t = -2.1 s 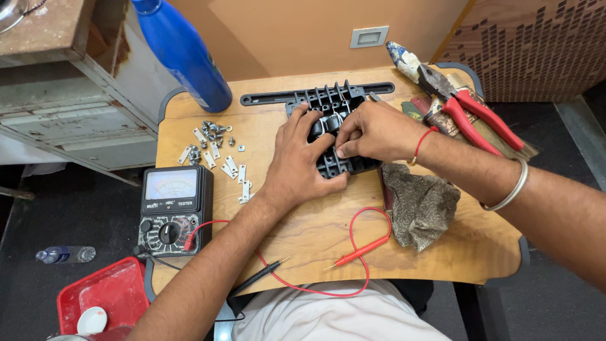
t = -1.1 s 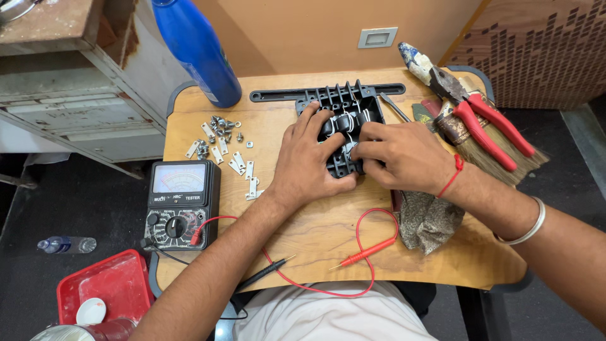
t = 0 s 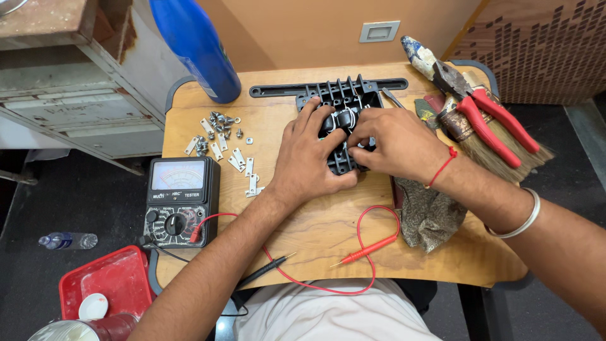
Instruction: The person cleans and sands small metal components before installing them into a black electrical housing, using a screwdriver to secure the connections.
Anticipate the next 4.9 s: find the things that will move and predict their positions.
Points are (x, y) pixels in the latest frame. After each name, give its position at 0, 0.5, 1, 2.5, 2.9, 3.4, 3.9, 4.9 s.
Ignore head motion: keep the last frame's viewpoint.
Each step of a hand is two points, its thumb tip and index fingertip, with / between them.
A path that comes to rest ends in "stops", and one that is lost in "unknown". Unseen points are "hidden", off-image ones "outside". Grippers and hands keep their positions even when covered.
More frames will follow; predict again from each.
amber-handled screwdriver: (395, 101) (395, 101) (395, 101) (405, 116) (396, 117) (382, 120) (365, 124) (361, 133)
left hand: (350, 175)/(342, 137) (353, 173)/(346, 140) (352, 174)/(345, 148) (347, 180)/(343, 153) stops
right hand: (354, 153)/(355, 145) (354, 154)/(356, 146) (364, 143)/(369, 136) (427, 87)/(471, 57) (414, 86)/(465, 61) (395, 90)/(455, 56) (355, 108)/(398, 53) (357, 83)/(387, 43)

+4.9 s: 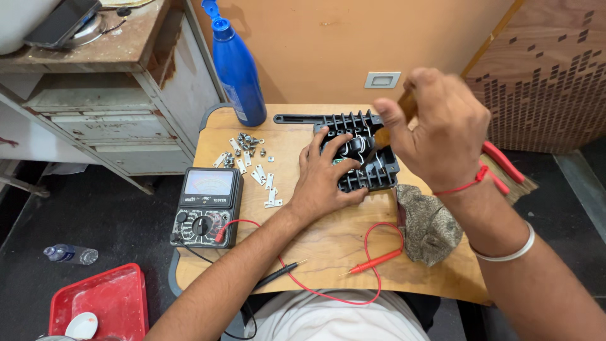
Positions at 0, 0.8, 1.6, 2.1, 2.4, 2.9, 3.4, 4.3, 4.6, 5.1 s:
amber-handled screwdriver: (385, 135) (389, 140) (390, 135) (393, 135) (397, 131) (387, 137) (388, 132) (386, 128) (388, 123) (387, 131)
left hand: (361, 196)/(357, 169) (364, 197)/(355, 152) (362, 196)/(354, 165) stops
right hand: (380, 103)/(404, 74) (384, 102)/(392, 71) (374, 97)/(392, 78) (387, 98)/(408, 75) (388, 92)/(409, 71) (372, 109)/(394, 95) (379, 99)/(392, 80) (383, 100)/(396, 61) (387, 87)/(396, 63) (382, 104)/(378, 62)

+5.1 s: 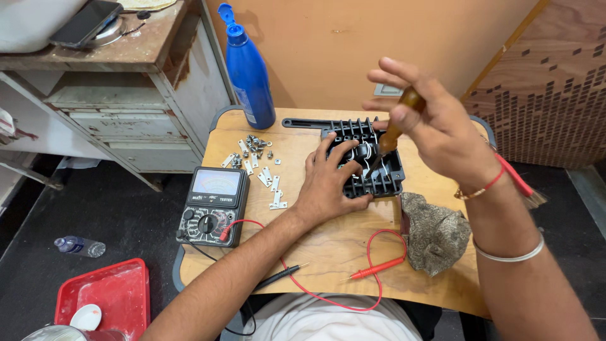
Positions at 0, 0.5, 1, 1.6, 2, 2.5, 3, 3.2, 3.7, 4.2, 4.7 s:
amber-handled screwdriver: (390, 138) (397, 138) (391, 139) (397, 136) (395, 136) (392, 132) (395, 134) (392, 129) (386, 126) (393, 123) (394, 117)
right hand: (386, 113)/(384, 72) (400, 102)/(414, 81) (389, 112)/(393, 80) (387, 111)/(410, 75) (383, 107)/(405, 81) (383, 97)/(406, 79) (397, 95)/(418, 73) (395, 106)/(401, 74) (378, 122)/(384, 78) (381, 125)/(399, 81) (379, 116)/(402, 71)

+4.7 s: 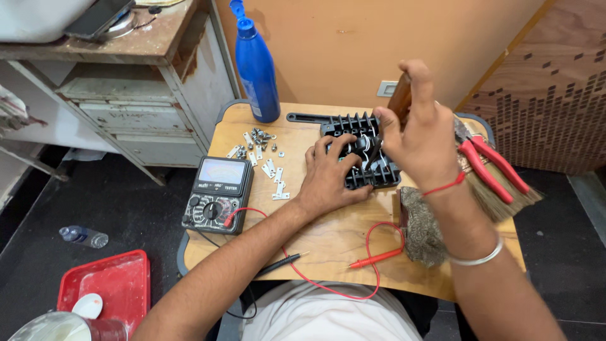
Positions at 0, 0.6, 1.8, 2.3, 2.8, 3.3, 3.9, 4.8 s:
amber-handled screwdriver: (395, 112) (391, 118) (400, 122) (389, 141) (387, 124) (382, 143) (423, 117) (427, 166)
left hand: (366, 194)/(357, 168) (364, 195)/(354, 169) (364, 191)/(356, 165) (369, 195)/(358, 168) (368, 196)/(358, 170) (363, 192)/(355, 166) (362, 191)/(354, 163) (247, 159)/(246, 150)
right hand: (381, 110)/(404, 67) (381, 123)/(398, 76) (381, 123)/(406, 88) (416, 77)/(412, 113) (402, 56)/(384, 106) (417, 73)/(400, 108) (405, 126)/(420, 111) (385, 210)/(398, 208)

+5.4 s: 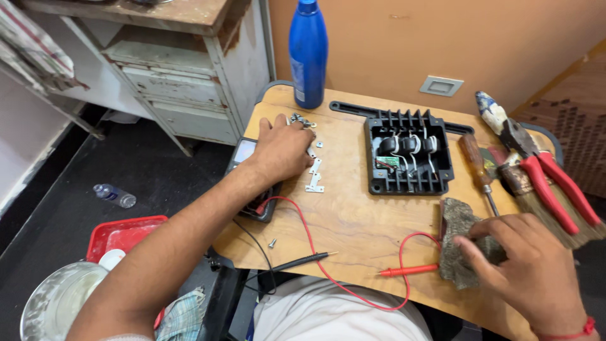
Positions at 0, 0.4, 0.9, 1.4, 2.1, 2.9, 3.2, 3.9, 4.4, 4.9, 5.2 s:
dirty grey-brown rag: (463, 242) (488, 252) (563, 265) (481, 239) (478, 219) (490, 257) (495, 251) (505, 241) (500, 259) outside (556, 298)
small flat metal strip: hidden hidden (312, 154) hidden hidden hidden hidden hidden hidden (461, 255) (457, 244)
left hand: (308, 164)/(307, 144) (313, 169)/(301, 158) (309, 161)/(300, 154) (403, 223)/(406, 225) (428, 258)/(435, 249) (469, 257)/(446, 236) (457, 241)/(442, 213) (433, 233)/(437, 226) (432, 237)/(429, 239) (444, 252)/(447, 247) (444, 245)/(443, 238)
right hand: (462, 244)/(476, 233) (492, 246)/(496, 243) (541, 243)/(576, 272) (448, 234)/(445, 214) (471, 197)/(439, 195) (485, 209)/(437, 213) (486, 212)/(436, 205) (509, 198)/(479, 187) (445, 232)/(448, 224) outside (530, 261)/(546, 250)

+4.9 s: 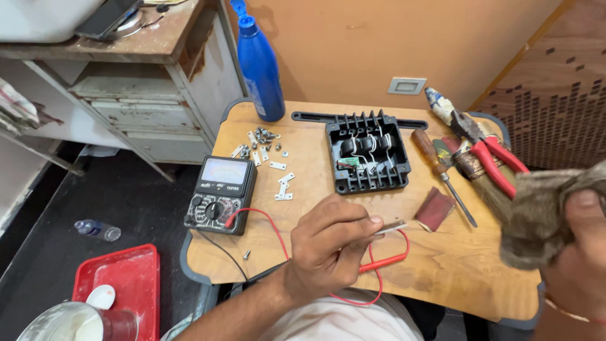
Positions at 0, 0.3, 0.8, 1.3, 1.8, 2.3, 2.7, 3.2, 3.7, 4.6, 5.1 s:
dirty grey-brown rag: (549, 213) (484, 256) (446, 247) stops
folded red sandpaper: (434, 209) (434, 209) (434, 209) (405, 191) (338, 201) (347, 186) (326, 199) (300, 177) (319, 186) (344, 192) (328, 210)
small flat metal strip: (389, 228) (387, 220) (384, 215) (353, 238) (371, 247) (367, 230) (364, 216) (369, 210) (372, 209) (382, 218) hidden
left hand: (377, 229)/(375, 223) (379, 223)/(373, 216) (370, 219)/(374, 221) (349, 223)/(348, 231) (368, 238)/(371, 233) (373, 234)/(370, 226) (352, 220)/(354, 209) (364, 220)/(367, 208) (368, 219)/(367, 207) (369, 225)/(372, 215) (376, 230)/(374, 218)
right hand: (564, 199)/(553, 195) (480, 231)/(495, 219) (447, 210)/(457, 204) (416, 211)/(426, 173) (413, 237)/(412, 231) (408, 207)/(402, 195) (409, 230)/(416, 204) (393, 195)/(392, 176) (397, 196)/(396, 176) (422, 196)/(425, 166) (397, 213)/(398, 192)

